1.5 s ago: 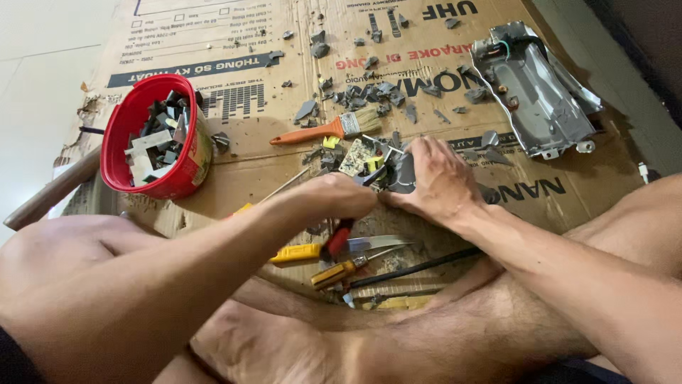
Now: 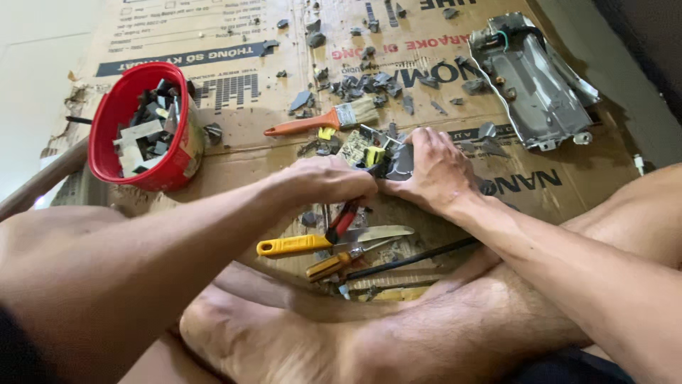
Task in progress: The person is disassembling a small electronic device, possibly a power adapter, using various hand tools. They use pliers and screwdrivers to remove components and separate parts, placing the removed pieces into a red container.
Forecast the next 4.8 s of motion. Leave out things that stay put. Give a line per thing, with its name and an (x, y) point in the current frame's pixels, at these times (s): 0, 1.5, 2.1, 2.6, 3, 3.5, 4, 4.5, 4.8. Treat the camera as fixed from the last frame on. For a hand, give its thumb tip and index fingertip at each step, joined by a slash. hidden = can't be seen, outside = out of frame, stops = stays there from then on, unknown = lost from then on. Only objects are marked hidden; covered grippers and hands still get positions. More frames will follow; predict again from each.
red and black pliers: (352, 205) (282, 190) (248, 186) (231, 183) (231, 183) (231, 183) (231, 183) (227, 181) (235, 181)
dark power adapter with exposed circuit board: (402, 163) (389, 170) (385, 178) (414, 177) (395, 175) (398, 175) (402, 173) (397, 174) (395, 177)
small yellow-taped transformer: (374, 158) (352, 175) (352, 175) (355, 178) (358, 181) (358, 183) (360, 183) (357, 178) (356, 175)
left hand: (367, 196)/(346, 199) (292, 151)/(302, 167) (261, 172)/(248, 155) (368, 161)/(357, 188) (362, 170)/(358, 181) (363, 169)/(356, 178) (362, 169)/(359, 181) (265, 169)/(265, 172) (270, 190)/(233, 177)
right hand: (379, 188)/(409, 145) (368, 190)/(389, 147) (367, 196)/(368, 178) (366, 191)/(372, 166) (369, 206)/(402, 162) (367, 200)/(405, 164) (379, 202)/(404, 160) (371, 190)/(362, 164) (351, 188)/(365, 166)

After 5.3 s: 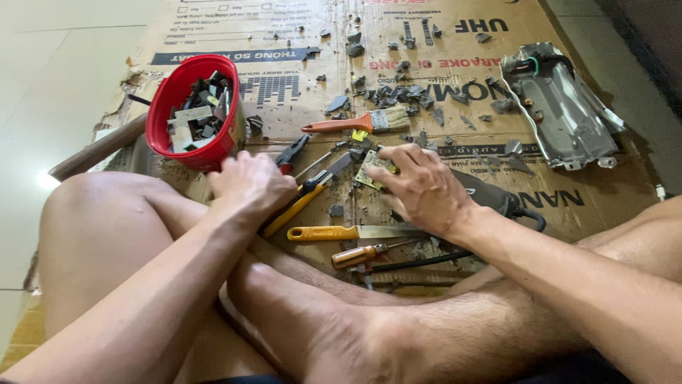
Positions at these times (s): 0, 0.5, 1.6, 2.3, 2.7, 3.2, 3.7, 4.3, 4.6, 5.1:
red and black pliers: (274, 170) (342, 190) (376, 193) (382, 171) (358, 203) (353, 197) hidden hidden hidden (351, 213)
dark power adapter with exposed circuit board: (432, 181) (415, 183) (435, 184) (433, 178) (443, 177) (445, 184) stops
small yellow-taped transformer: (389, 164) (392, 156) (390, 155) (385, 110) (387, 162) (409, 152) (387, 181) (386, 190) (378, 187) (341, 158)
small scrap of yellow tape: hidden hidden hidden hidden hidden hidden hidden hidden (388, 189) (405, 180)
left hand: (284, 179)/(265, 181) (337, 204)/(329, 208) (395, 203)/(384, 219) (402, 152)/(397, 185) (364, 212)/(346, 218) (352, 211)/(336, 196) (387, 183)/(374, 175) (381, 193)/(390, 190) (373, 183)/(378, 188) (336, 167)/(337, 166)
right hand: (384, 195)/(374, 173) (388, 145)/(401, 151) (425, 159)/(439, 166) (427, 157)/(442, 166) (418, 179)/(391, 145) (415, 161)/(416, 148) (393, 171)/(398, 178) (396, 178)/(390, 196) (394, 181)/(387, 197) (410, 169)/(408, 178)

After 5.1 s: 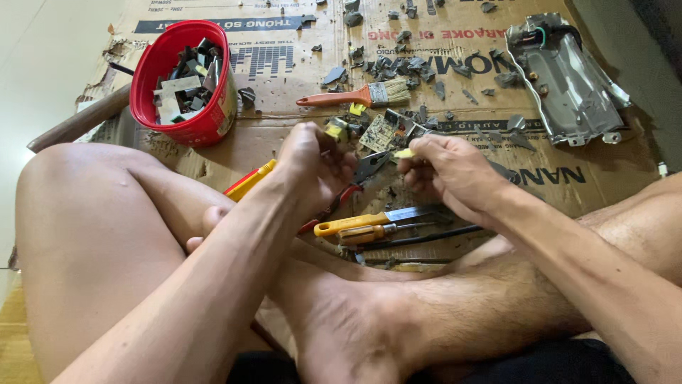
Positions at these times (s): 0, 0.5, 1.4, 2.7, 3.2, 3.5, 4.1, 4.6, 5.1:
small yellow-taped transformer: (337, 131) (377, 153) (389, 160) (404, 163) (403, 167) (404, 183) (397, 157) stops
small scrap of yellow tape: (404, 154) (468, 87) stops
long strip of yellow tape: hidden hidden hidden hidden hidden hidden hidden (378, 150) (361, 144)
left hand: (331, 140)/(333, 140) (370, 148)/(366, 155) (387, 158)/(390, 161) (399, 150)/(396, 153) (396, 155)/(400, 162) (388, 154)/(389, 173) (376, 143)/(383, 159) (366, 141)/(376, 154) (339, 130)/(349, 137)
right hand: (410, 142)/(407, 153) (392, 147)/(395, 122) (391, 146)/(396, 145) (399, 139)/(394, 153) (398, 137)/(405, 152) (391, 156)/(387, 174) (404, 132)/(392, 142) (399, 143)/(394, 145) (404, 142)/(394, 134)

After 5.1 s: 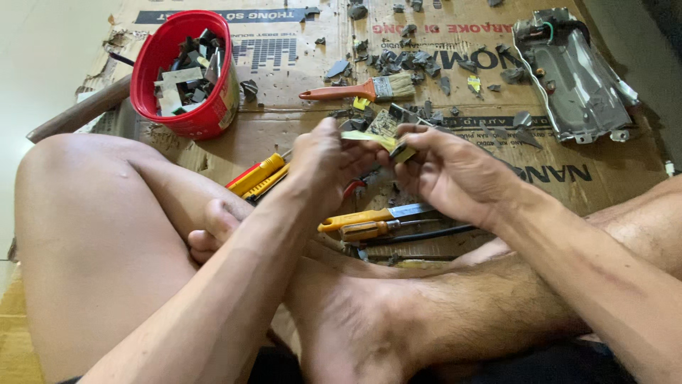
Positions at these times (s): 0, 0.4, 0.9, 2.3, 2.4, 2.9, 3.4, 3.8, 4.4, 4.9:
small yellow-taped transformer: (402, 150) (413, 143) (410, 140) (445, 135) (434, 146) (394, 195) (453, 145) stops
amber-handled screwdriver: (376, 228) (376, 228) (376, 228) hidden hidden (366, 149) (387, 159) (423, 150) (429, 147) (435, 144)
yellow-handled knife: (376, 215) (376, 215) (376, 215) (287, 159) stops
long strip of yellow tape: (365, 137) (363, 127) (288, 127) stops
left hand: (342, 123)/(352, 131) (335, 120)/(336, 117) (398, 135)/(396, 129) (326, 164)/(325, 171) (366, 165)/(362, 170) (366, 155)/(373, 161) (391, 170)/(399, 173) (420, 153)/(432, 150) (433, 178)/(447, 163) (425, 160)/(435, 152)
right hand: (408, 135)/(398, 128) (431, 139)/(399, 123) (430, 134)/(404, 138) (457, 142)/(452, 118) (461, 146)/(448, 130) (379, 219)/(380, 183) (448, 160)/(434, 134) (446, 154)/(455, 135) (445, 153)/(450, 137) (441, 157)/(448, 143)

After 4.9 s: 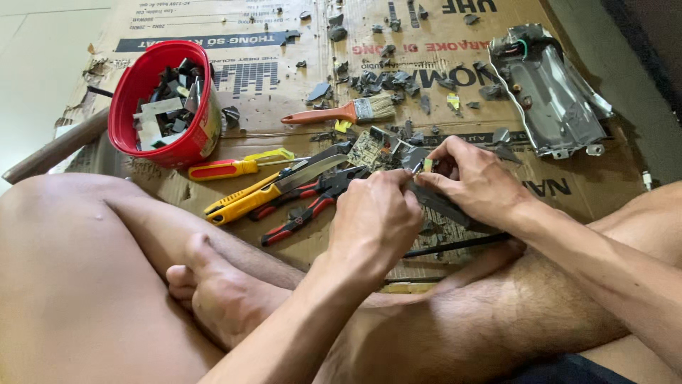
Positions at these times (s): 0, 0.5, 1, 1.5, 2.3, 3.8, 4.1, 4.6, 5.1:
small yellow-taped transformer: (435, 166) (434, 167) (435, 163) (435, 164) (449, 158) (419, 166) (433, 170) stops
amber-handled screwdriver: (411, 175) (412, 175) (404, 178) (397, 180) (391, 174) (406, 174) (410, 170) (416, 160) (410, 165)
left hand: (403, 191)/(413, 180) (408, 189)/(417, 181) (417, 185)/(411, 182) (390, 203)/(397, 185) (391, 189)/(391, 178) (403, 183)/(407, 183) (405, 182)/(411, 194) (410, 171)/(418, 187) (403, 186)/(412, 199)
right hand: (422, 182)/(429, 166) (420, 178)/(430, 166) (427, 181)/(431, 160) (413, 172)/(429, 159) (432, 158)/(442, 160) (420, 177)/(415, 150) (417, 180)/(433, 166) (421, 179)/(439, 164) (423, 180)/(439, 166)

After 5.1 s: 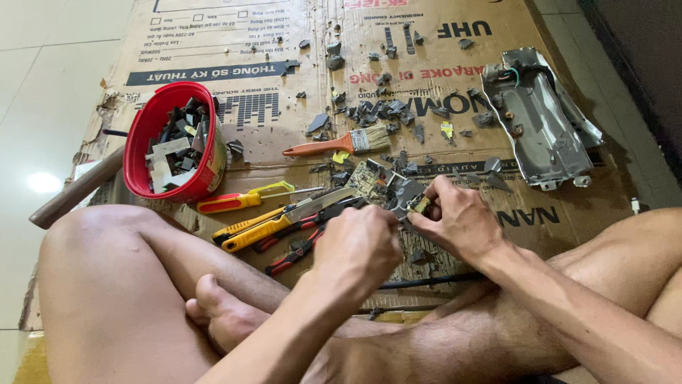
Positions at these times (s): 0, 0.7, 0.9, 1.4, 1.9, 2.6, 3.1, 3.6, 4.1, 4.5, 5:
amber-handled screwdriver: (395, 215) (389, 219) (389, 215) (384, 220) (413, 214) (415, 210) (417, 207) (410, 217) (410, 219) (410, 221) (413, 217)
left hand: (389, 233)/(399, 242) (382, 234)/(395, 223) (388, 228)/(399, 215) (380, 233)/(391, 218) (406, 243)/(414, 242) (400, 237)/(420, 238) (410, 232)/(414, 220) (407, 225)/(417, 240) (416, 236)/(419, 252) (407, 233)/(420, 230) (409, 229)/(421, 225)
right hand: (412, 216)/(428, 200) (414, 216)/(423, 201) (414, 217)/(424, 200) (429, 218)/(436, 194) (429, 215)/(431, 190) (427, 216)/(428, 189) (430, 219)/(433, 191) (423, 220)/(432, 200) (428, 218)/(436, 201) (424, 224)/(433, 207) (420, 218)/(435, 202)

